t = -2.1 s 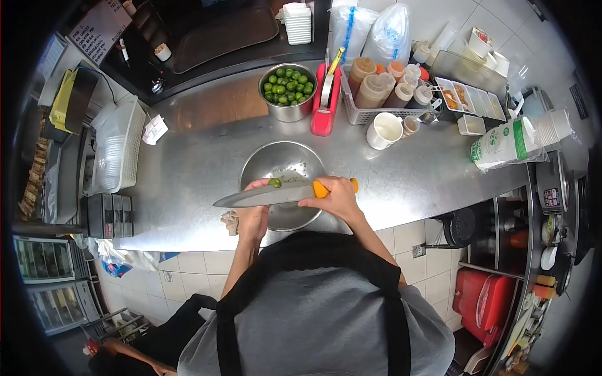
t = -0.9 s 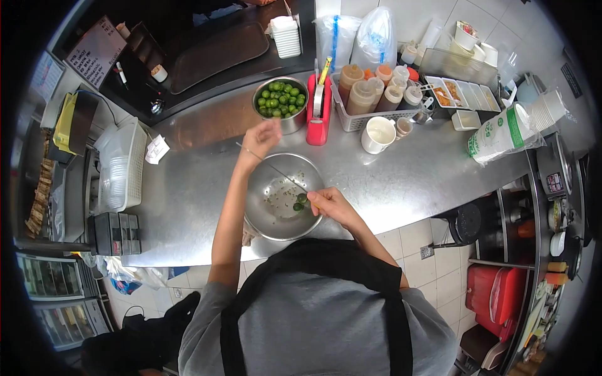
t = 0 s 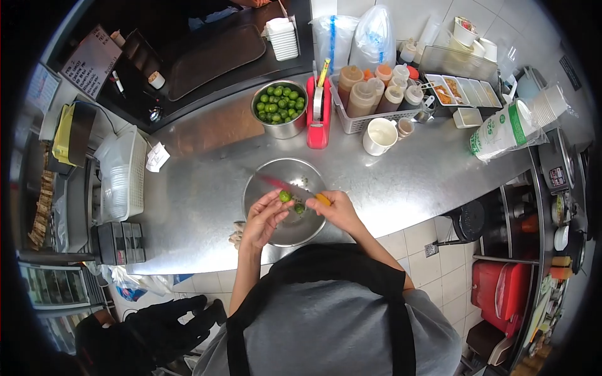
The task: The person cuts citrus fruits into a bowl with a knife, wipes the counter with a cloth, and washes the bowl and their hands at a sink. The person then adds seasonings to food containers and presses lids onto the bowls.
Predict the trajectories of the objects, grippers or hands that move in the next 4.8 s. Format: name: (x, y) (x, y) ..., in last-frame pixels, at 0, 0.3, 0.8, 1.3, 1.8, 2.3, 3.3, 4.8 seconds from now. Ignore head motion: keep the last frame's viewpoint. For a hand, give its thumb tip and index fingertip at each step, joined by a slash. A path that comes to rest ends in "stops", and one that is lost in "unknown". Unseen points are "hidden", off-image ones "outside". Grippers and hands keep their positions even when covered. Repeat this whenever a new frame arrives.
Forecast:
chef's knife with orange handle: (293, 189) (280, 208) (280, 206) (277, 197) (287, 210) (286, 212) (294, 178) (279, 205)
small green lime: (285, 196) (279, 197) (280, 198) (275, 204) (270, 203) (275, 204) hidden hidden
left hand: (278, 202)/(283, 191) (271, 205)/(275, 194) (279, 210)/(275, 199) (275, 210)/(271, 200) (268, 212)/(263, 203) (270, 211)/(272, 202) (299, 208)/(302, 199) (280, 211)/(275, 200)
right hand: (306, 202)/(321, 212) (295, 221)/(315, 210) (292, 218)/(313, 217) (295, 212)/(311, 220) (299, 223)/(318, 209) (300, 223)/(322, 213) (315, 195)/(321, 216) (292, 219)/(309, 223)

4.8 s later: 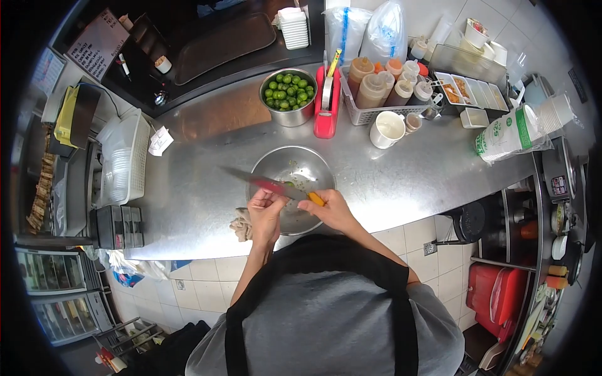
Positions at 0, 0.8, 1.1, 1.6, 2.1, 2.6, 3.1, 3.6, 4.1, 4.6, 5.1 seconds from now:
chef's knife with orange handle: (285, 191) (285, 205) (285, 205) (292, 200) (304, 191) (308, 153) (278, 185) (253, 211) (207, 247) (203, 250) (286, 266)
beige cloth: (241, 225) (241, 225) (241, 225) (241, 225) (241, 225) (241, 225) (238, 236) (148, 294) (153, 315) (177, 298) (141, 272)
small green lime: hidden (286, 189) (287, 188) (287, 192) (285, 168) hidden hidden hidden hidden hidden hidden
left hand: (285, 198)/(280, 186) (281, 196)/(279, 189) (282, 196)/(281, 189) (280, 198)/(280, 191) (279, 173)/(278, 168) (257, 130)/(249, 116) (247, 221)/(235, 214) (174, 235)/(182, 228) (209, 255)/(202, 235) (218, 237)/(219, 230) (164, 240)/(158, 233)
right hand: (297, 206)/(314, 211) (301, 217)/(324, 202) (300, 216)/(324, 201) (308, 211)/(328, 197) (311, 201)/(326, 210) (325, 174)/(329, 192) (304, 194)/(325, 210) (274, 220)/(304, 220) (232, 251)/(247, 243) (241, 257)/(241, 249) (306, 278)/(319, 275)

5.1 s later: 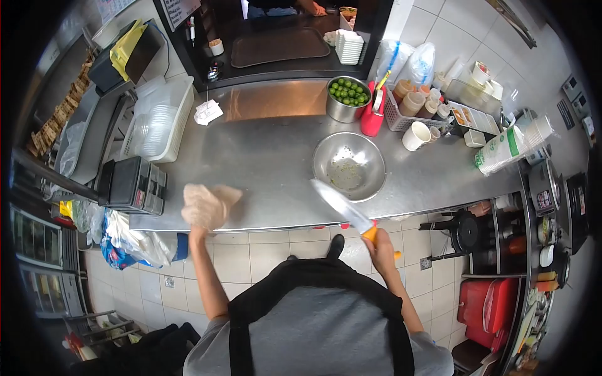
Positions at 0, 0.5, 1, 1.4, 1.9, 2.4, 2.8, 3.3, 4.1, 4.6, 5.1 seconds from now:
chef's knife with orange handle: (357, 220) (406, 221) (415, 229) (393, 225) (418, 229) (427, 188) (429, 179) stops
stainless steel mixing bowl: (349, 166) (349, 166) (349, 166) (349, 166) (349, 166) (349, 166) (349, 166) (402, 227) (372, 250) (360, 256) (251, 273)
beige cloth: (208, 205) (224, 166) (279, 135) (205, 189) (291, 159) (313, 151) (309, 147) (338, 131) (403, 220) (359, 265) (193, 353)
left hand: (207, 199)/(200, 192) (211, 169)/(224, 161) (278, 134)/(289, 134) (200, 190)/(210, 185) (291, 160)/(294, 154) (307, 167)/(304, 152) (305, 163)/(305, 155) (329, 152)/(331, 141) (391, 229)/(398, 215) (310, 248)/(316, 230) (182, 358)/(182, 341)
right hand: (364, 240)/(375, 237) (404, 239)/(408, 245) (413, 248)/(416, 254) (392, 243)/(398, 248) (414, 243)/(411, 250) (430, 200)/(437, 197) (385, 178)/(385, 180) (429, 243)/(426, 243) (384, 272)/(381, 270) (382, 268)/(377, 265) (276, 268)/(275, 268)

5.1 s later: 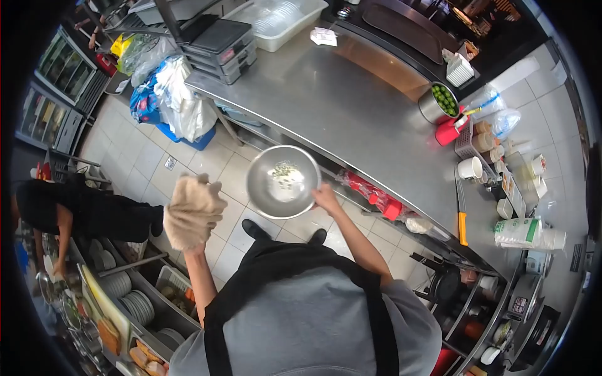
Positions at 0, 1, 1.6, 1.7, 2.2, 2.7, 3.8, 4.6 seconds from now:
stainless steel mixing bowl: (283, 181) (142, 124) (105, 78) (102, 74) (94, 65) (104, 60) (266, 84) (335, 62)
beige cloth: (193, 211) (114, 188) (105, 151) (95, 140) (77, 135) (80, 130) (184, 112) (364, 130)
left hand: (167, 216)/(185, 195) (110, 180)/(120, 179) (109, 148)/(108, 146) (99, 140)/(97, 134) (81, 132)/(82, 129) (85, 127)/(85, 123) (184, 118)/(195, 125) (360, 107)/(377, 124)
right hand: (312, 190)/(308, 190) (159, 134)/(159, 135) (115, 82)/(115, 85) (110, 78)/(111, 79) (104, 66)/(100, 58) (106, 68)/(106, 71) (258, 102)/(269, 111) (311, 161)/(338, 158)

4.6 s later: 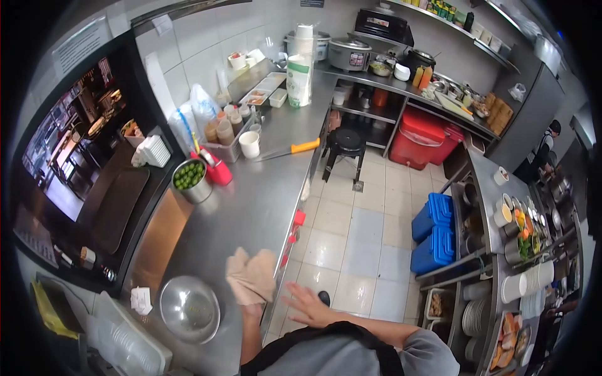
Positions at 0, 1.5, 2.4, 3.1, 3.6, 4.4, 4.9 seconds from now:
chef's knife with orange handle: (285, 151) (430, 147) (449, 92) (455, 62) (447, 59) hidden hidden
beige cloth: (251, 275) (310, 124) (328, 97) (410, 97) (410, 98) (420, 88) (421, 104)
left hand: (231, 283)/(241, 262) (329, 119)/(326, 107) (344, 89)/(340, 85) (422, 92)/(422, 88) (422, 92)/(421, 89) (429, 80)/(427, 80) (463, 115)/(467, 120)
right hand: (291, 316)/(282, 294) (429, 162)/(435, 159) (450, 99)/(449, 100) (456, 64)/(456, 64) (445, 59)/(445, 60) (447, 65)/(443, 66) (429, 96)/(432, 99)

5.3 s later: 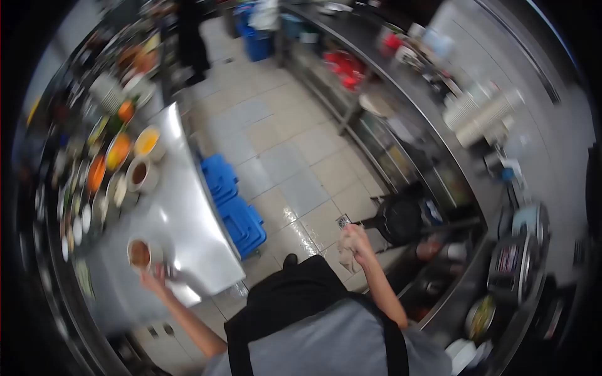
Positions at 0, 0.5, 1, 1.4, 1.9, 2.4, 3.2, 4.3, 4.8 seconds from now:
beige cloth: (350, 248) (381, 268) (415, 113) (414, 98) stops
white paper bowl of food: (144, 255) (199, 157) (280, 70) (331, 38) (385, 38) (387, 34) stops
squeeze bottle of dark sauce: hidden hidden hidden (424, 54) (424, 54) (426, 50) (398, 43) (421, 43) (421, 41)
left hand: (141, 268)/(143, 264) (177, 186)/(176, 182) (269, 78)/(270, 81) (320, 41)/(319, 44) (376, 38)/(376, 41) (378, 37)/(377, 38) (364, 30)/(362, 33) (376, 39)/(373, 39) (371, 30)/(370, 30)
right hand: (352, 227)/(348, 231) (387, 248)/(389, 253) (424, 93)/(423, 96) (421, 65)/(429, 64) (421, 47)/(430, 48) (421, 45)/(432, 45) (390, 39)/(397, 39) (417, 44)/(426, 45) (415, 95)/(419, 99)

